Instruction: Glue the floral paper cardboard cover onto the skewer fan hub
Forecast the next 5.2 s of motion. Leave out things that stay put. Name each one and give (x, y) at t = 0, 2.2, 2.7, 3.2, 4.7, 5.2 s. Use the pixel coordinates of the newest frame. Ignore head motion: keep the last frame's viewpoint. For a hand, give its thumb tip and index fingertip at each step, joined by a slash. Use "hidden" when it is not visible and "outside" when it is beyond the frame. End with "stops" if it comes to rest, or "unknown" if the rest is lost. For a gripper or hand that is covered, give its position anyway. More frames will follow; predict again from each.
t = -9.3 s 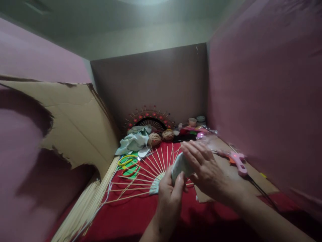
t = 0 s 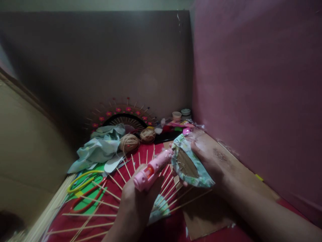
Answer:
floral paper-covered cardboard semicircle: (190, 163) (191, 159) (191, 157) stops
right hand: (186, 143)/(170, 156) (190, 139)/(173, 148) (192, 138)/(173, 146) (193, 136)/(175, 145) (194, 137)/(179, 147) (194, 137)/(175, 142)

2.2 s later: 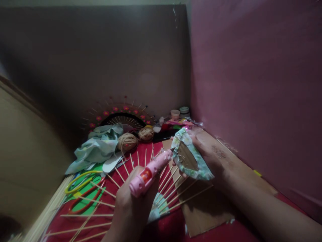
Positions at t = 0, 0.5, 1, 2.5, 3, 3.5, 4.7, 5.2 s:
floral paper-covered cardboard semicircle: (189, 157) (189, 155) (191, 154) (192, 154) (191, 154) (191, 152) stops
pink hot glue gun: (150, 173) (151, 173) (152, 172) (150, 171) (153, 171) (153, 172) (155, 173) (157, 175)
left hand: (156, 172)/(160, 157) (156, 174)/(160, 165) (159, 173)/(161, 161) (162, 174)/(165, 157) (165, 175)/(166, 155) (166, 176)/(168, 158) (167, 176)/(167, 161) (168, 177)/(170, 162)
right hand: (188, 137)/(171, 146) (189, 136)/(171, 144) (190, 134)/(173, 143) (192, 134)/(177, 145) (192, 134)/(173, 141) (192, 133)/(174, 139) (192, 133)/(177, 144) (193, 132)/(177, 139)

